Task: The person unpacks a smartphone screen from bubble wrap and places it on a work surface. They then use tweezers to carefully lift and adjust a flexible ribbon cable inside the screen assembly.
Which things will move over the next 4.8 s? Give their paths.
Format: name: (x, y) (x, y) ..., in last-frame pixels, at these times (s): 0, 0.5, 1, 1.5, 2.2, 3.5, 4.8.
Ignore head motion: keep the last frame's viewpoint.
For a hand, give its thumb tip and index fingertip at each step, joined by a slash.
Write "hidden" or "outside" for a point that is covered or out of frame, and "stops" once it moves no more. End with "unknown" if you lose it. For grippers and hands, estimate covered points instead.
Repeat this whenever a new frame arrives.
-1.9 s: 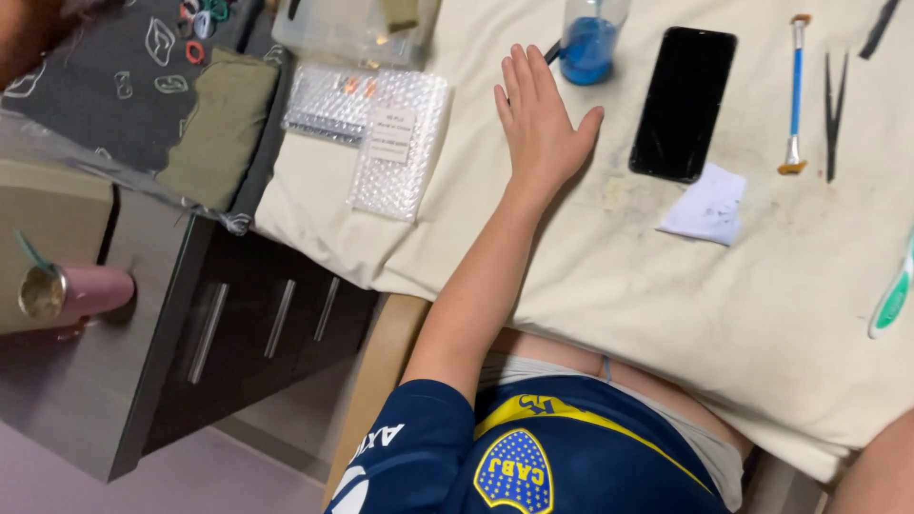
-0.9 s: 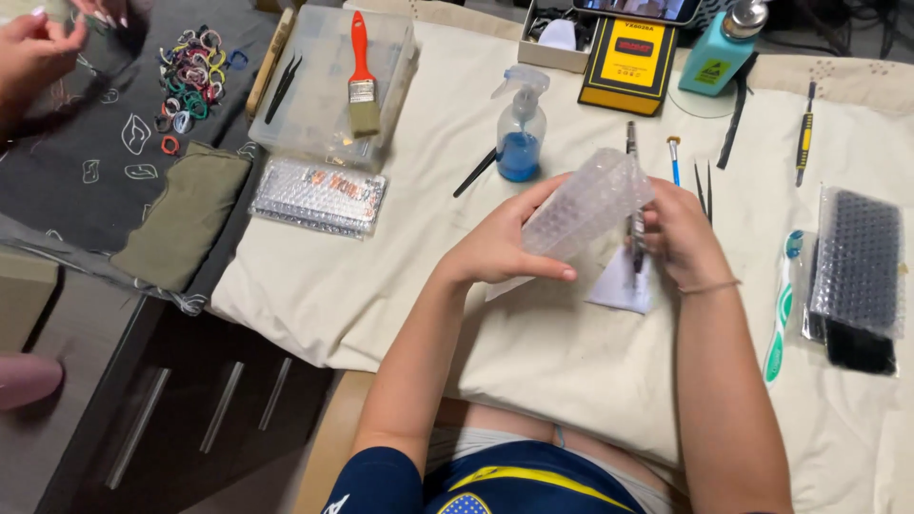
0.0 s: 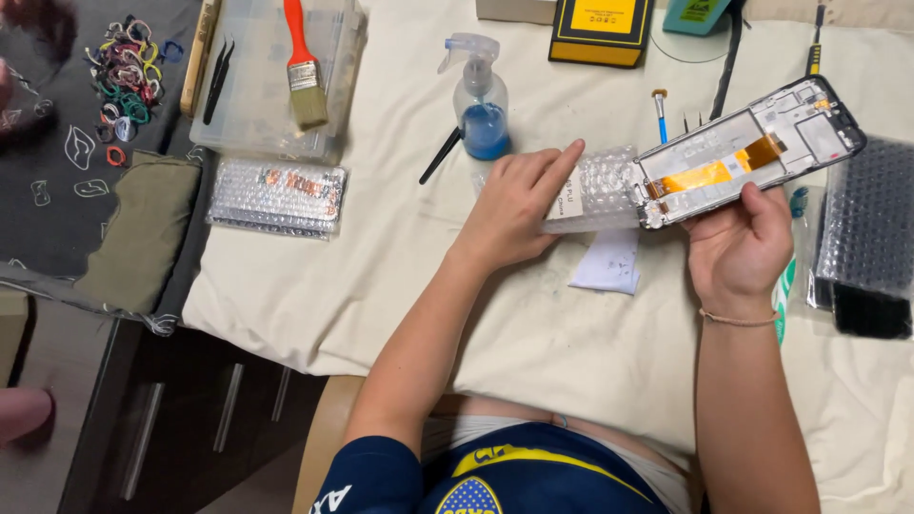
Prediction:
black phone screen with metal frame: (748, 154) (692, 159) (644, 181) (570, 203) (569, 208) (255, 194) (260, 194)
bubble wrap sleeve with white label: (578, 193) (575, 190) (570, 195) (564, 202) (563, 208) (256, 193) (261, 194)
left hand: (567, 216)/(575, 146) (577, 230)/(576, 142) (580, 241)/(578, 144) (562, 242)/(582, 148) (567, 242)/(585, 150) (256, 221)/(264, 164) (605, 227)/(593, 231)
right hand: (749, 187)/(751, 163) (674, 198)/(703, 147) (745, 188)/(692, 161) (637, 210)/(631, 191) (626, 209)/(611, 196) (613, 208)/(601, 205) outside

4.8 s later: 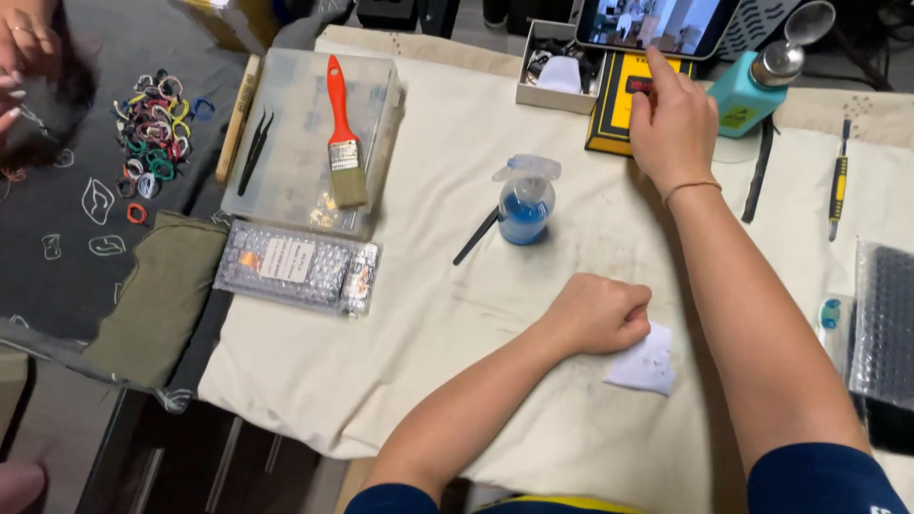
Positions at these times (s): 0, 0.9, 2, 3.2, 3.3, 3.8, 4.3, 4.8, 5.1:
plain bubble wrap sleeve: (885, 323) (885, 323) (888, 279) outside outside outside outside outside outside
gray-backed phone screen with orange ribbon cable: (890, 323) hidden (893, 287) outside outside outside outside outside outside
small white paper cloth: (644, 363) (644, 363) (642, 359) (823, 438) stops
left hand: (634, 316)/(621, 320) (629, 307)/(614, 311) (657, 342)/(636, 319) (695, 358)/(690, 340) (695, 359)/(690, 342) (695, 360)/(692, 348) (693, 362)/(690, 350) (695, 368)/(691, 355) (703, 383)/(702, 365)
right hand: (646, 95)/(648, 52) (644, 44)/outside (865, 281)/(892, 309) (897, 303)/outside outside outside outside outside outside

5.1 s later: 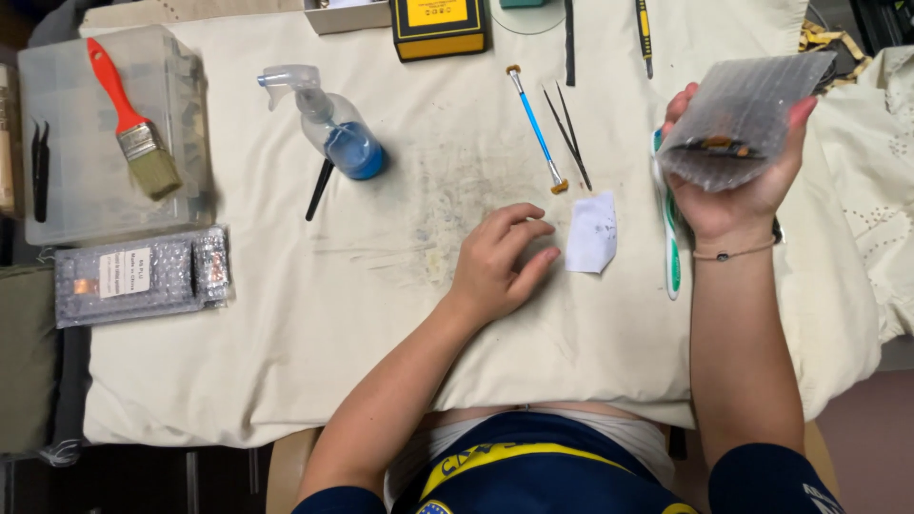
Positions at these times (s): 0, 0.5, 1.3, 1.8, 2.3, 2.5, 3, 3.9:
plain bubble wrap sleeve: (743, 120) (596, 176) (580, 176) (551, 169) (550, 174) (547, 173) (549, 180) (552, 181)
gray-backed phone screen with orange ribbon cable: (737, 126) (591, 180) (577, 178) (542, 176) (540, 180) (538, 180) (542, 186) (543, 186)
black phone screen in clear plastic bag: (724, 186) (724, 186) (724, 186) (726, 180) (720, 167) (754, 137) (827, 136) (754, 138)
left hand: (550, 246)/(546, 231) (527, 229)/(525, 221) (503, 223)/(512, 221) (463, 214)/(480, 203) (461, 212)/(479, 204) (461, 212)/(475, 207) (462, 214)/(478, 215) (464, 214)/(482, 212)
right hand: (810, 104)/(715, 84) (598, 185)/(566, 149) (595, 189)/(572, 139) (706, 193)/(770, 166) (691, 182)/(739, 191) (747, 150)/(764, 168) (891, 144)/(795, 110) (743, 161)/(773, 190)

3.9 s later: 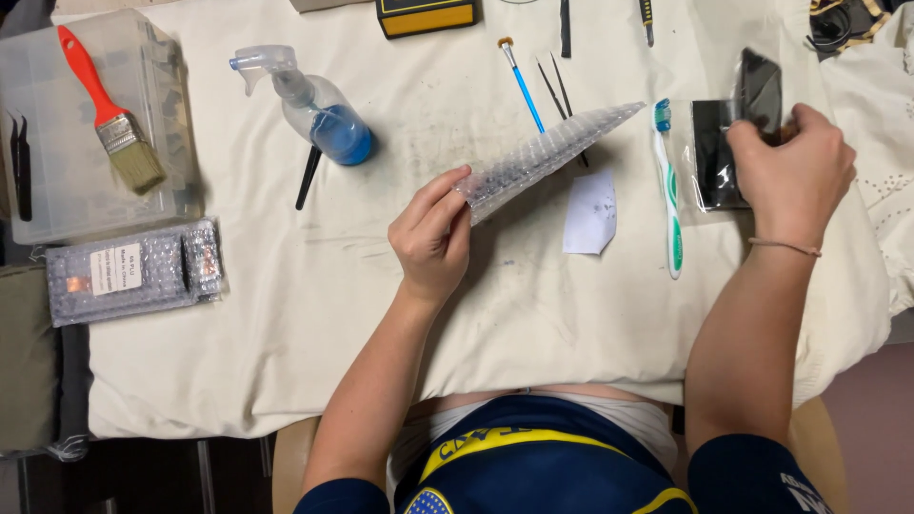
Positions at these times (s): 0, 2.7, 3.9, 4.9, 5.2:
plain bubble wrap sleeve: (547, 157) (674, 87) (650, 84) stops
gray-backed phone screen with orange ribbon cable: (537, 163) (458, 196) stops
black phone screen in clear plastic bag: (761, 103) (703, 180) stops
long black tweezers: (556, 89) (556, 89) (556, 89) (542, 91) (522, 142)
left hand: (454, 195)/(472, 192) (449, 223)/(439, 203) (370, 167)/(397, 172) (420, 176)/(430, 170) (292, 162)/(263, 133)
right hand: (749, 129)/(780, 158) (722, 110)/(702, 105) outside (589, 99)/(588, 99) (577, 127)/(568, 110)

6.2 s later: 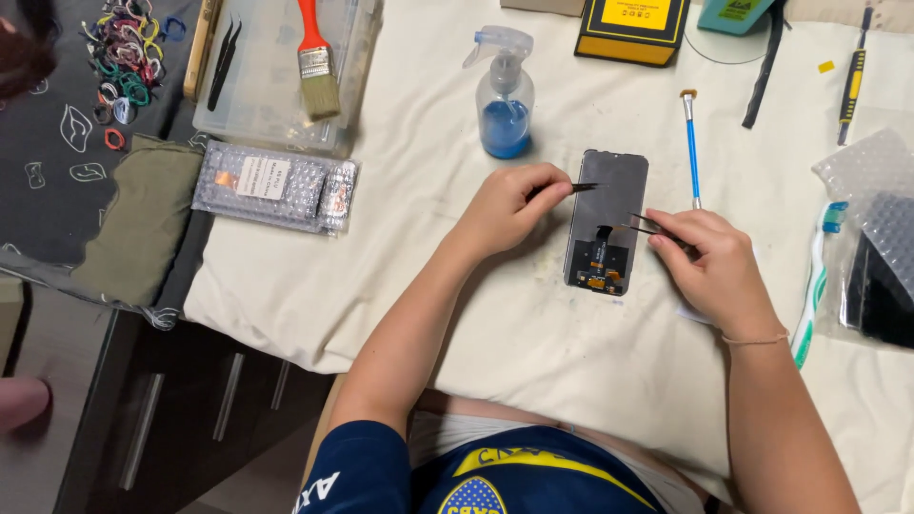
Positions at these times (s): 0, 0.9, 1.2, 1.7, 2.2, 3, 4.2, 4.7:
long black tweezers: (668, 236) (668, 233) (664, 238) (652, 241) (648, 245) (622, 245) (642, 242) (698, 233)
black tweezers: (563, 188) (560, 191) (566, 204) (568, 224) (572, 229) (556, 219) (576, 221) (577, 219)
left hand: (562, 187)/(567, 198) (570, 198)/(562, 201) (570, 213)/(579, 203) (566, 230)/(574, 228) (566, 229)/(570, 229) (555, 228)/(553, 233) (572, 223)/(566, 225) (573, 222)/(565, 224)
right hand: (655, 237)/(647, 213) (655, 236)/(650, 219) (644, 241)/(642, 226) (642, 247)/(636, 232) (632, 253)/(624, 248) (627, 246)/(624, 245) (627, 248)/(619, 241) (700, 223)/(716, 210)

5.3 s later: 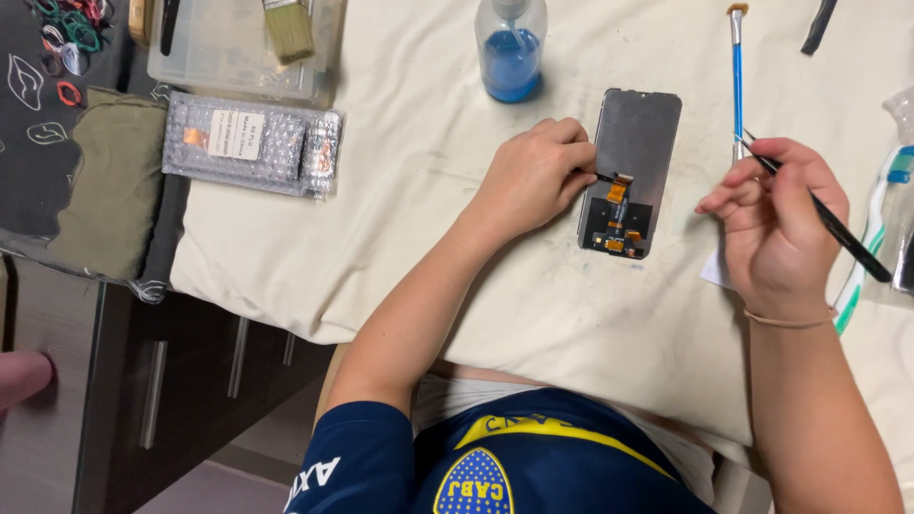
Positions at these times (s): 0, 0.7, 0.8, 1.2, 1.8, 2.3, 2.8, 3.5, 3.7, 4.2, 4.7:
long black tweezers: (817, 208) (729, 203) (734, 203) (728, 202) stops
right hand: (781, 167)/(757, 149) (667, 190)/(668, 169) (667, 192)/(679, 175) (659, 190)/(670, 188) stops

